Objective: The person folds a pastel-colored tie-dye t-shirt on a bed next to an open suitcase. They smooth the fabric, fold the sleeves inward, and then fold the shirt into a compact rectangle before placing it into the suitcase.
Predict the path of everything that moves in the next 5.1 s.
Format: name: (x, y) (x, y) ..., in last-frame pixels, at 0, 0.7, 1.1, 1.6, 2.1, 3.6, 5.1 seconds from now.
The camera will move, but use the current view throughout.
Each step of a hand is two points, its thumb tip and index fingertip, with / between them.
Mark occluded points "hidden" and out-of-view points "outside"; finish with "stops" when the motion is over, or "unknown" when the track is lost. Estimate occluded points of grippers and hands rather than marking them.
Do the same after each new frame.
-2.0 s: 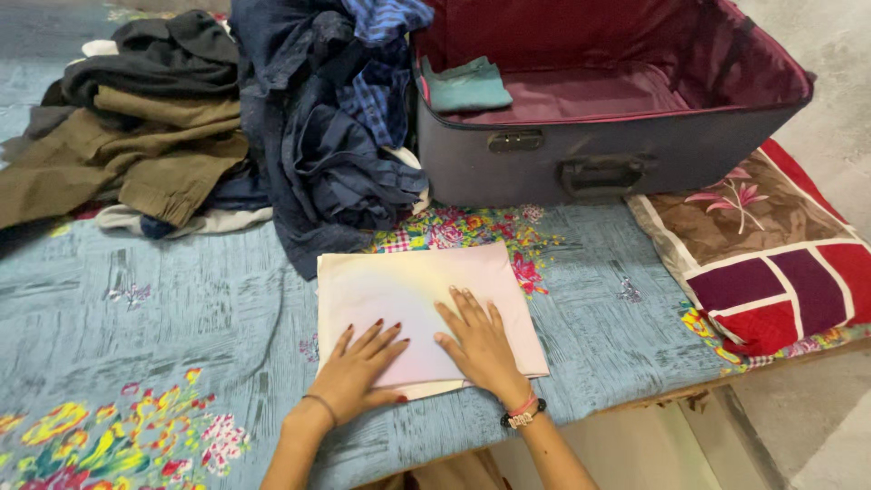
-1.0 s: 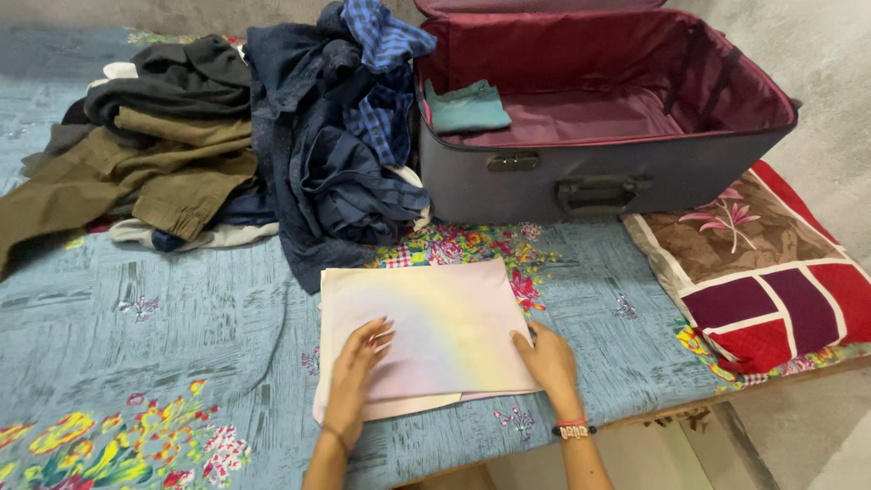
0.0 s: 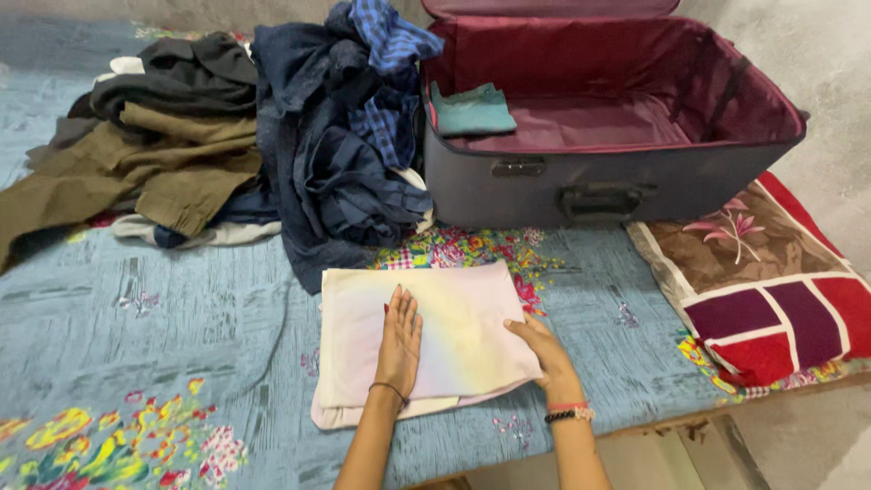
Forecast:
pastel tie-dye t-shirt: (425, 339) (376, 339) (377, 344) (371, 347) (376, 349) (383, 355) (426, 321)
left hand: (387, 309)/(400, 290) (394, 388)/(417, 380) (333, 390)/(345, 376) (335, 406)/(333, 386) (375, 330)/(363, 305) (420, 298)/(423, 298) (385, 322)/(390, 306)
right hand: (507, 324)/(497, 312) (390, 311)/(377, 285) (343, 342)/(332, 306) (366, 401)/(362, 356) (377, 316)/(387, 282) (434, 384)/(434, 358) (466, 328)/(459, 316)

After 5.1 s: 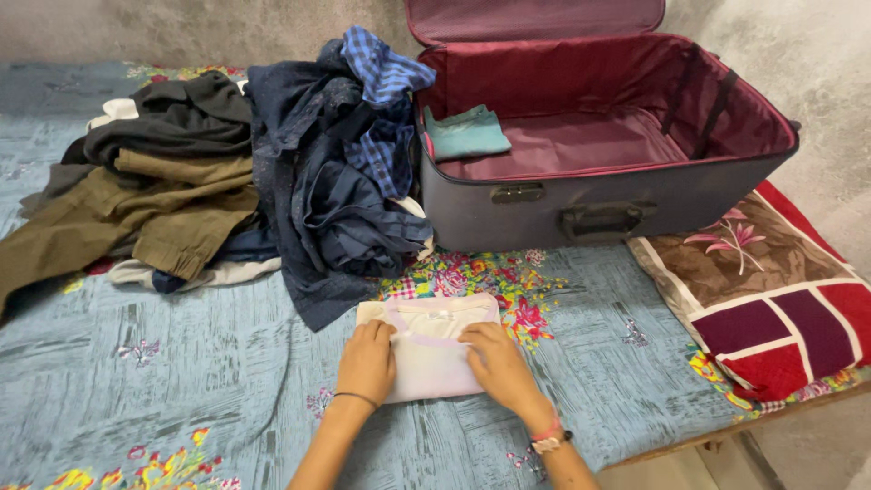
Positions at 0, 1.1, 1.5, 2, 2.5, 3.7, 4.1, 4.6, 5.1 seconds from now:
pastel tie-dye t-shirt: (430, 348) (445, 343) (443, 341) (436, 340) (434, 340) (453, 317) (518, 118) (507, 151) (490, 176)
left hand: (388, 351)/(393, 334) (398, 337)/(377, 302) (398, 338)/(379, 303) (409, 338)/(413, 320) (411, 331)/(403, 305) (390, 320)/(397, 290) (449, 135)/(450, 88) (464, 162)/(463, 154) (450, 190)/(445, 180)
right hand: (471, 354)/(464, 342) (497, 316)/(488, 303) (497, 308)/(494, 292) (467, 327)/(463, 315) (462, 323)/(466, 302) (510, 307)/(498, 284) (597, 113)/(595, 81) (551, 126)/(534, 125) (529, 162)/(518, 165)

